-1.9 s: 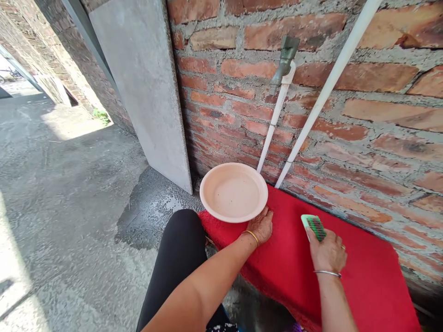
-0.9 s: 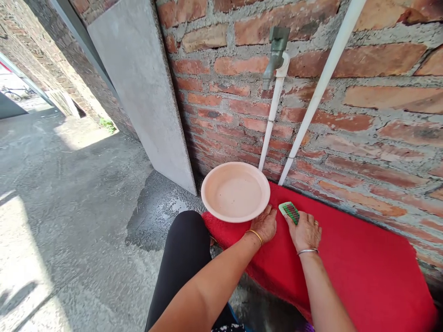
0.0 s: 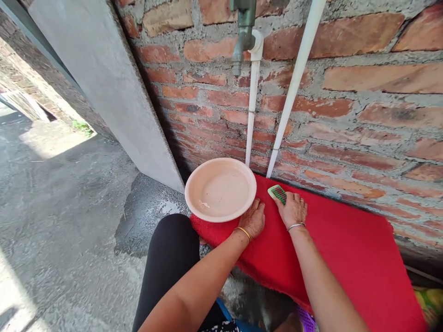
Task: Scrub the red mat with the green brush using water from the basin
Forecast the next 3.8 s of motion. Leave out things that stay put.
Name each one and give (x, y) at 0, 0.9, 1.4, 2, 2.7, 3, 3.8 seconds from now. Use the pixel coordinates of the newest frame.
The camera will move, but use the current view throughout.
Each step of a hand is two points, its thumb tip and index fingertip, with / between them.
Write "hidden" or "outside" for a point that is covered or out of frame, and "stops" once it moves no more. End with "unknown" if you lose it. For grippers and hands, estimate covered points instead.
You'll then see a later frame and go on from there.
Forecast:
green scrub brush: (279, 196) (347, 227) (383, 249) (367, 255) (327, 256) (419, 287) (383, 281)
right hand: (277, 197)/(286, 195) (345, 231)/(356, 228) (377, 248)/(394, 255) (364, 257)/(377, 260) (328, 260)/(336, 257) (410, 280)/(422, 285) (382, 282)/(389, 280)

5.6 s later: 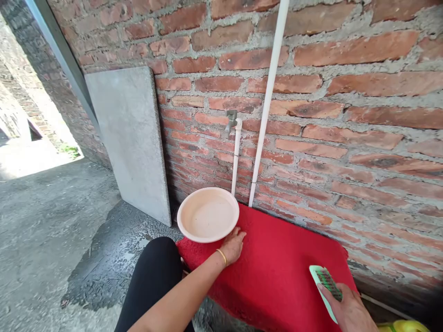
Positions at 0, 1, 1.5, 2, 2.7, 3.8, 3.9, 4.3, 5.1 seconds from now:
green scrub brush: (326, 284) (257, 253) (262, 252) (251, 236) (249, 264) (245, 247) (240, 243) (272, 237) (335, 258)
left hand: (238, 244)/(244, 236) (220, 265)/(226, 261) (221, 264)/(226, 261) (221, 263)/(225, 261) (219, 266)/(226, 259) (220, 268)/(228, 258) (220, 269)/(227, 260) (220, 272)/(228, 263) (217, 274)/(226, 262)
right hand: (323, 282)/(327, 287) (252, 246)/(261, 242) (259, 246)/(266, 241) (248, 235)/(256, 228) (247, 269)/(250, 255) (246, 251)/(245, 239) (243, 248)/(240, 236) (268, 237)/(272, 230) (325, 249)/(332, 248)

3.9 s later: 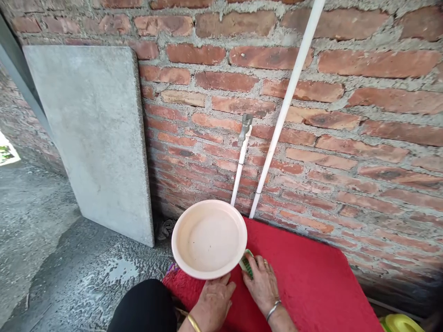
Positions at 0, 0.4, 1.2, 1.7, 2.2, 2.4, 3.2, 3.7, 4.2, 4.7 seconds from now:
green scrub brush: (247, 265) (279, 253) (340, 267) (337, 283) (332, 302) (329, 302) (329, 293) (305, 288) (269, 278) (313, 301)
left hand: (229, 305)/(235, 289) (227, 306)/(235, 291) (223, 308)/(231, 289) (226, 265)/(230, 265) (247, 237)/(241, 236) (296, 243)/(282, 250) (283, 292)/(281, 273) (245, 295)/(248, 272) (252, 300)/(252, 273) (255, 301)/(252, 275)
right hand: (251, 270)/(246, 255) (276, 253)/(278, 244) (331, 259)/(335, 256) unknown

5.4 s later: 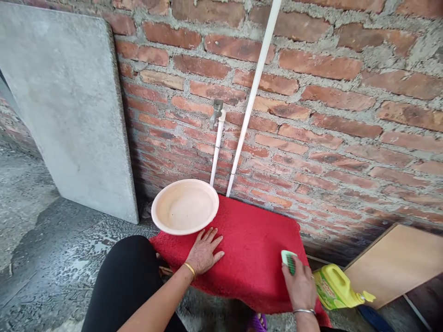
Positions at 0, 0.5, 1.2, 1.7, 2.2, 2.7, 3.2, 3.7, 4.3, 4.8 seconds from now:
green scrub brush: (290, 263) (286, 263) (283, 260) (243, 256) (261, 253) (273, 254) (274, 254) (236, 235) (235, 225) (247, 223)
left hand: (221, 252)/(222, 237) (220, 251)/(221, 237) (220, 251)/(221, 237) (220, 252)/(221, 237) (221, 252)/(221, 237) (218, 250)/(219, 238) (214, 252)/(219, 242) (205, 252)/(212, 245) (208, 255)/(213, 247) (210, 257)/(213, 248)
right hand: (285, 262)/(290, 256) (284, 265)/(288, 257) (281, 262)/(284, 255) (247, 262)/(244, 248) (259, 257)/(261, 247) (271, 257)/(277, 247) (271, 256)/(276, 246) (237, 240)/(239, 228) (234, 229)/(237, 220) (244, 224)/(249, 217)

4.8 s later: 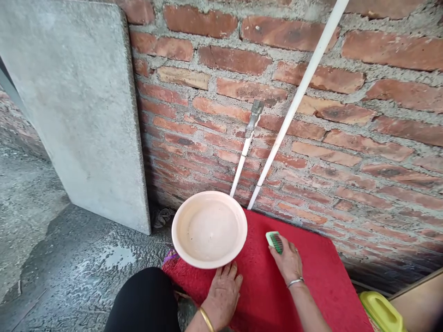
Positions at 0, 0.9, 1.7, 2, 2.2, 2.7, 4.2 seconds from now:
green scrub brush: (276, 243) (304, 237) (320, 241) (344, 263) (318, 251) (257, 240) (239, 263)
left hand: (240, 292)/(242, 277) (237, 296)/(241, 278) (227, 294)/(237, 277) (231, 293)/(238, 276) (235, 292)/(239, 276) (232, 290)/(237, 274) (219, 278)/(223, 269)
right hand: (272, 245)/(277, 236) (298, 236)/(307, 233) (316, 239)/(323, 237) (338, 256)/(351, 261) (313, 250)/(321, 246) (258, 246)/(259, 234) (244, 270)/(242, 254)

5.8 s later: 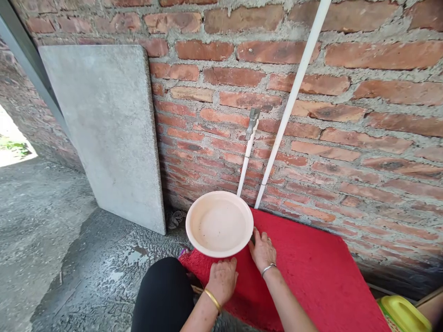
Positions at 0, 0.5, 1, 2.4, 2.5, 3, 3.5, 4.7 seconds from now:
green scrub brush: (253, 239) (253, 259) (256, 265) (248, 259) (257, 257) (248, 271) (295, 272) (275, 272)
left hand: (235, 275)/(234, 260) (233, 270)/(232, 265) (232, 267)/(231, 266) (229, 265)/(229, 264) (229, 265)/(228, 264) (231, 266)/(230, 264) stops
right hand: (252, 238)/(255, 230) (255, 260)/(255, 249) (257, 269)/(257, 257) (251, 263)/(249, 252) (259, 260)/(258, 251) (251, 275)/(248, 262) (292, 271)/(293, 262) (275, 274)/(275, 263)

